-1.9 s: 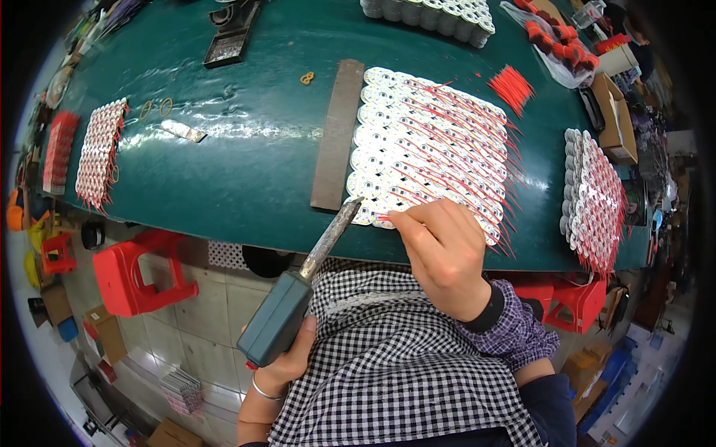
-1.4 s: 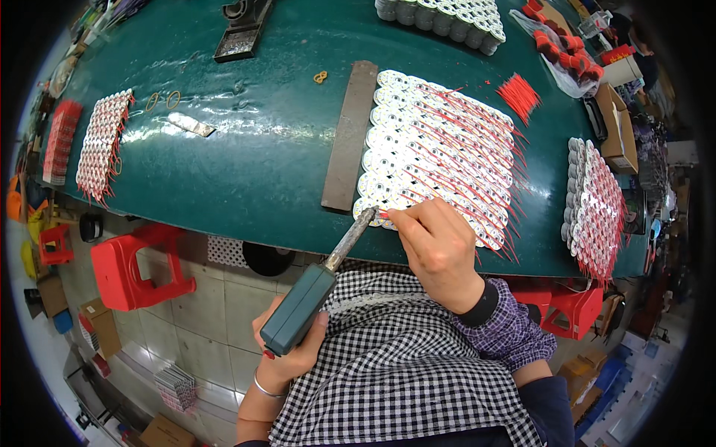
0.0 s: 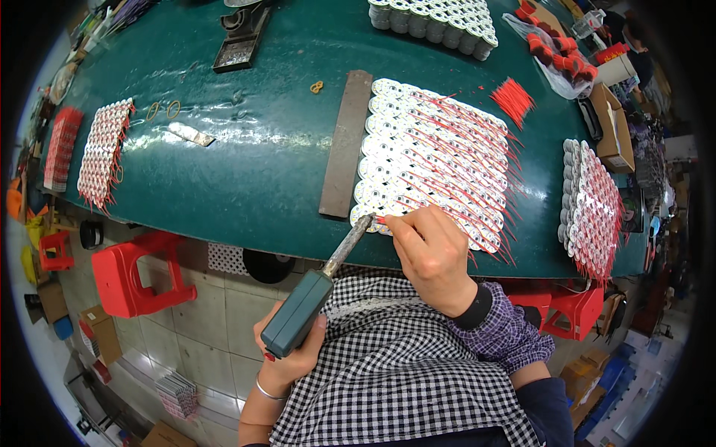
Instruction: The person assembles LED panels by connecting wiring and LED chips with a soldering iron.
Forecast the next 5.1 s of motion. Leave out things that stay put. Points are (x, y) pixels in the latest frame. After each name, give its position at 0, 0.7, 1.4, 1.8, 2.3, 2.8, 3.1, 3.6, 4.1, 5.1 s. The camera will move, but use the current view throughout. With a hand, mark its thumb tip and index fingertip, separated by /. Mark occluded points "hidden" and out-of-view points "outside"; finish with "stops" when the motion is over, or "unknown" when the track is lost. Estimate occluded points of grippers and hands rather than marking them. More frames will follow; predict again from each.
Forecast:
soldering gun with dark green handle: (305, 302) (293, 311) (292, 311) (291, 311) (299, 309) (280, 317) (283, 307) (296, 293) stops
small bunch of red wires: (383, 220) (384, 222) (373, 225) (373, 227) (372, 229) (372, 230) (376, 218) (376, 207) (376, 208) (384, 196)
left hand: (321, 320)/(313, 306) (314, 326)/(305, 312) (311, 327)/(303, 314) (312, 327)/(302, 314) (313, 329)/(305, 315) (305, 334)/(296, 323) (308, 327)/(298, 313) (312, 311)/(303, 297) (311, 308)/(304, 292) (314, 308)/(305, 291)
right hand: (398, 234)/(394, 221) (399, 235)/(396, 222) (390, 237)/(386, 225) (391, 237)/(386, 227) (391, 239)/(386, 229) (391, 241)/(386, 229) (397, 231)/(391, 217) (392, 220)/(389, 208) (392, 224)/(390, 209) (403, 214)/(395, 200)

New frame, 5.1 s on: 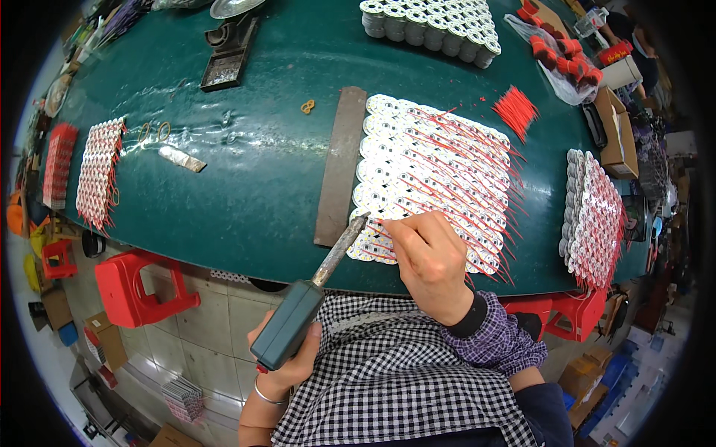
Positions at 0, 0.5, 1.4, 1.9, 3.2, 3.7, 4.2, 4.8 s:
soldering gun with dark green handle: (295, 312) (303, 308) (291, 300) (299, 299) (303, 293) (284, 292) (265, 274) (257, 264)
small bunch of red wires: (380, 220) (379, 222) (373, 206) (373, 204) (386, 201) hidden hidden hidden
left hand: (314, 327)/(305, 311) (317, 329)/(309, 314) (310, 317)/(302, 299) (312, 318)/(307, 306) (316, 312)/(310, 298) (311, 307)/(303, 288) (296, 293)/(275, 261) (290, 283)/(270, 255)
right hand: (400, 238)/(391, 226) (398, 239)/(392, 226) (397, 224)/(387, 210) (388, 219)/(385, 210) (402, 216)/(399, 205) (410, 218)/(404, 204) (443, 127)/(445, 122) (513, 106)/(516, 92)

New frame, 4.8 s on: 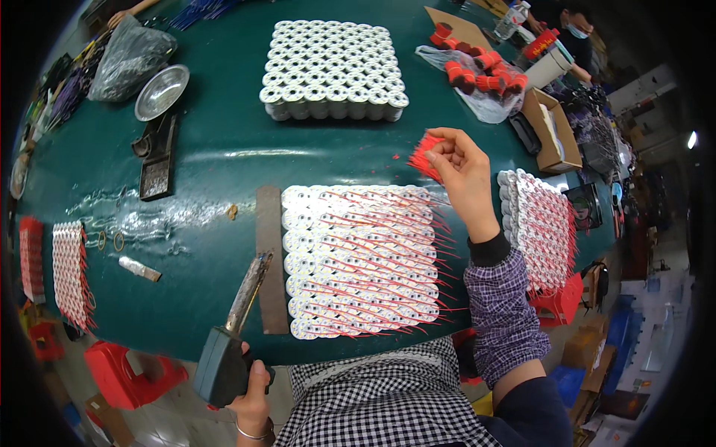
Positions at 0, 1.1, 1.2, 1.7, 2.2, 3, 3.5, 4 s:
soldering gun with dark green handle: (225, 352) (205, 344) (207, 342) (148, 346) (163, 309) (168, 282) (232, 266) (246, 260)
small bunch of red wires: hidden (428, 151) (430, 151) hidden hidden (321, 176) (309, 200) (308, 202)
left hand: (256, 363)/(233, 343) (244, 357)/(223, 338) (245, 356)/(222, 338) (181, 357)/(141, 334) (203, 329)/(173, 301) (210, 308)/(184, 277) (253, 296)/(233, 271) (262, 282)/(254, 282)
right hand: (426, 154)/(428, 138) (424, 171)/(422, 165) (424, 171)/(424, 164) (388, 164)/(385, 162) (367, 183)/(370, 179) (341, 182)/(337, 181) (328, 208)/(318, 199) (327, 210)/(318, 200)

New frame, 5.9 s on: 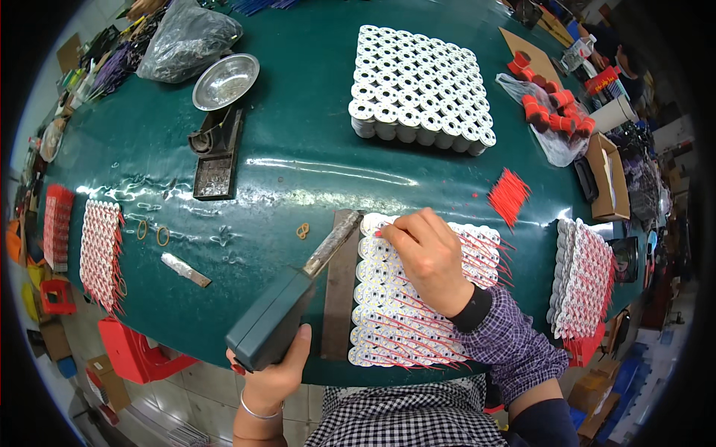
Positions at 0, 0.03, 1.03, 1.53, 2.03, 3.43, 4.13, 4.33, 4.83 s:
soldering gun with dark green handle: (281, 308) (280, 309) (311, 310) (278, 320) (295, 318) (284, 331) (311, 334) stops
small bunch of red wires: (379, 234) (378, 234) (383, 248) (383, 247) (376, 253) (387, 267) (382, 271) stops
left hand: (303, 330)/(286, 307) (300, 332)/(281, 305) (321, 332)/(315, 321) (299, 341)/(283, 320) (313, 343)/(300, 330) (303, 349)/(290, 337) (319, 354)/(314, 346) stops
right hand: (396, 244)/(390, 232) (396, 243)/(391, 232) (400, 262)/(395, 249) (400, 260)/(397, 251) (396, 265)/(385, 255) (407, 279)/(398, 271) stops

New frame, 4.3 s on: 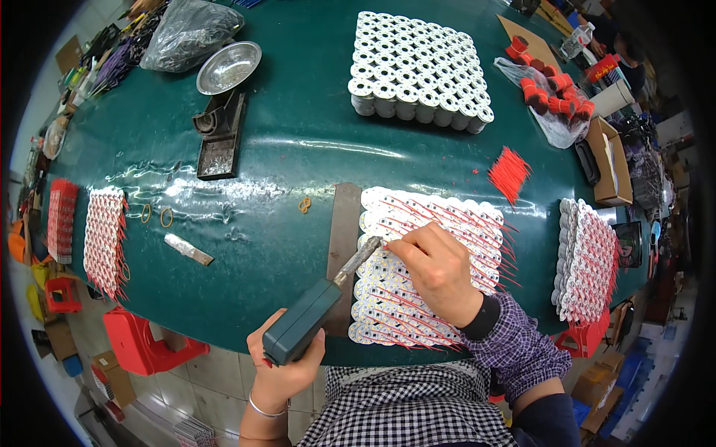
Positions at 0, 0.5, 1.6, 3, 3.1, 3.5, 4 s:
soldering gun with dark green handle: (309, 312) (312, 310) (288, 327) (288, 328) (287, 331) (302, 333) (310, 332)
small bunch of red wires: (385, 246) (384, 247) (385, 253) (380, 252) (382, 254) (383, 265) (384, 266)
left hand: (319, 332)/(315, 323) (322, 330)/(317, 325) (311, 342)/(298, 327) (306, 349)/(289, 324) (307, 348)/(292, 332) (316, 351)/(306, 338) (320, 351)/(314, 343)
right hand: (408, 255)/(396, 247) (408, 256)/(397, 247) (407, 261)/(395, 253) (400, 262)/(390, 254) (404, 262)/(393, 256) (407, 274)/(394, 268) (406, 277)/(394, 268)

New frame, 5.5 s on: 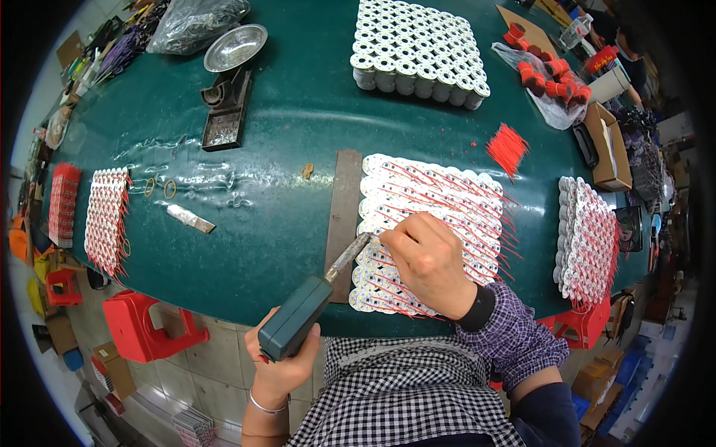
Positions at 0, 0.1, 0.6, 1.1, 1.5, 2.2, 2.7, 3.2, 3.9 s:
soldering gun with dark green handle: (303, 308) (304, 309) (274, 320) (254, 322) (243, 339) (245, 311) (277, 317) (273, 316) (271, 299)
white LED panel with red wires: (427, 237) (427, 237) (427, 237) (424, 232) (423, 227) (580, 248) (590, 250) stops
left hand: (314, 327)/(306, 316) (314, 326)/(308, 315) (298, 336)/(286, 315) (294, 338)/(265, 314) (285, 354)/(250, 330) (284, 327)/(262, 305) (316, 335)/(292, 309) (318, 332)/(287, 308) (314, 313)/(285, 291)
right hand: (399, 246)/(393, 242) (400, 247)/(394, 242) (401, 241)/(395, 238) (471, 207)/(480, 174) (481, 202)/(494, 171) (638, 231)/(635, 203) (516, 243)/(531, 202) (436, 234)/(454, 192) (457, 202)/(469, 169)

